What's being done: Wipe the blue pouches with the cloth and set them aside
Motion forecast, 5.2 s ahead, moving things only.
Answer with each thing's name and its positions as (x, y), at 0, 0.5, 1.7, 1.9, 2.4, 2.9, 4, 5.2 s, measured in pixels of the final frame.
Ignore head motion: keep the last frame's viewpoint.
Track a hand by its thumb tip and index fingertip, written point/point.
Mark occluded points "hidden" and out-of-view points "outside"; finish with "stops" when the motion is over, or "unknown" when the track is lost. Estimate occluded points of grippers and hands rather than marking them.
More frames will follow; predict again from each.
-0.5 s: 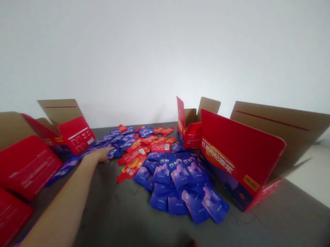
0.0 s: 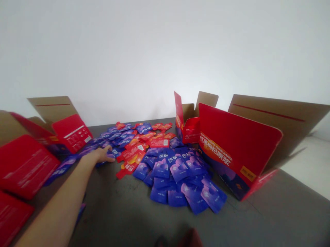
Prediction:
brown and grey cloth: hidden outside outside outside outside outside (141, 241) outside
blue pouch: (107, 152) (96, 145) outside outside (119, 244) outside outside outside
left hand: (112, 149)/(111, 146) (103, 147)/(91, 147) outside outside outside outside outside outside

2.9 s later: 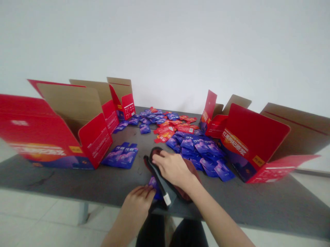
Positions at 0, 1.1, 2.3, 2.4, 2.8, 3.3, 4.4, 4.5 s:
brown and grey cloth: (171, 178) (174, 173) (174, 178) (174, 176) (183, 172) (198, 183) (180, 179) (180, 178)
blue pouch: (156, 188) (157, 183) (157, 184) (158, 184) (165, 179) (172, 172) (157, 176) (157, 177)
left hand: (141, 199)/(154, 192) (143, 198)/(156, 190) (147, 198)/(158, 190) (147, 193)/(157, 189) (151, 191)/(151, 180) (169, 185)/(176, 182) (150, 191)/(160, 186) (150, 191)/(160, 186)
right hand: (155, 163)/(153, 162) (154, 155)/(155, 155) (155, 163)/(153, 163) (157, 155)/(156, 156) (188, 145)/(183, 149) (211, 159)/(203, 163) (161, 162)/(158, 161) (163, 158)/(160, 157)

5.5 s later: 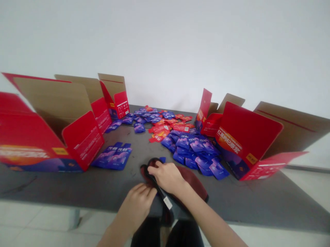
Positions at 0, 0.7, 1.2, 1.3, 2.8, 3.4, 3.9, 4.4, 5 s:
brown and grey cloth: (175, 189) (200, 162) (210, 178) (212, 180) (191, 204) (206, 204) (222, 205) (184, 210) (182, 210)
blue pouch: (159, 169) (158, 181) (157, 170) (155, 169) (125, 157) stops
blue pouch: (139, 128) (139, 128) (139, 128) (139, 128) (139, 128) (146, 125) (163, 157) (170, 175) (169, 173)
left hand: (147, 194)/(154, 196) (139, 185)/(135, 174) (150, 185)/(158, 181) (144, 182)/(154, 177) (142, 129)/(140, 127) (146, 129)/(144, 127) (148, 169)/(156, 158) (148, 208)/(158, 209) (149, 209)/(162, 206)
right hand: (153, 172)/(150, 173) (215, 136)/(207, 141) (231, 158)/(220, 157) (233, 162)/(221, 160) (185, 206)/(182, 201) unknown

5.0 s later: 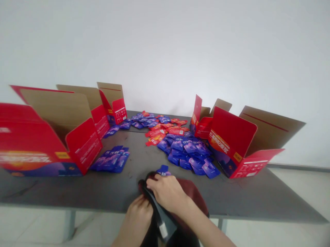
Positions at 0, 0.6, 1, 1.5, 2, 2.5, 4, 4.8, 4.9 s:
brown and grey cloth: (174, 206) (170, 193) (168, 179) (171, 188) (172, 196) (173, 192) (174, 177) (169, 173) (167, 178)
blue pouch: (162, 174) (157, 184) (153, 191) (154, 193) (160, 169) hidden (149, 176) (152, 184) (150, 188)
left hand: (144, 207)/(156, 204) (145, 203)/(156, 201) (146, 201)/(159, 198) (146, 202)/(159, 198) (148, 201)/(157, 201) (148, 202)/(158, 199) (140, 198)/(152, 191) (139, 197)/(153, 193) (139, 199)/(153, 194)
right hand: (151, 184)/(151, 186) (150, 175)/(149, 176) (149, 159)/(149, 160) (152, 171)/(150, 172) (153, 180)/(150, 182) (155, 176)/(151, 177) (150, 164)/(149, 164) (152, 156)/(149, 157) (149, 165)/(144, 164)

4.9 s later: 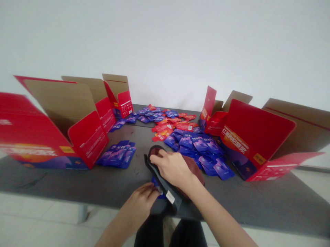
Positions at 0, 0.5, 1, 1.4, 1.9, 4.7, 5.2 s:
brown and grey cloth: (176, 178) (177, 176) (211, 185) (216, 190) (225, 189) hidden hidden
blue pouch: (157, 187) (160, 184) (155, 172) (154, 171) (114, 136) hidden (128, 158)
blue pouch: hidden hidden hidden hidden hidden (163, 113) (171, 165)
left hand: (145, 198)/(160, 194) (150, 189)/(160, 189) (148, 183)/(146, 168) (145, 182)/(154, 177) (107, 142)/(110, 133) (161, 112)/(162, 111) (162, 152)/(168, 151)
right hand: (156, 163)/(151, 162) (160, 151)/(158, 152) (220, 155)/(215, 161) (229, 165)/(219, 165) (243, 173)/(233, 168) unknown

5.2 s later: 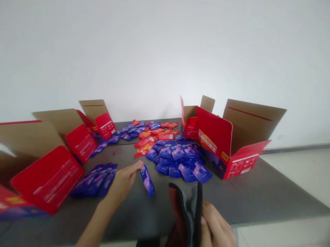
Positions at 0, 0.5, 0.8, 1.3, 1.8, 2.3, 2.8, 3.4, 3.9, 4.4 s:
brown and grey cloth: hidden (194, 229) (183, 219) (162, 202) (169, 223) (165, 223) (165, 200) (159, 193) (162, 213) (157, 218)
blue pouch: (147, 180) (147, 188) (147, 191) (144, 221) (152, 187) (154, 185) (145, 217) (138, 210) (141, 182) (143, 183)
left hand: (136, 170)/(144, 167) (143, 198)/(148, 184) (146, 208)/(153, 200) (127, 237)/(147, 220) (128, 235)/(148, 221) (127, 236)/(147, 223) (129, 233)/(147, 220) (122, 230)/(141, 216) (127, 229)/(141, 216) (127, 229)/(140, 219)

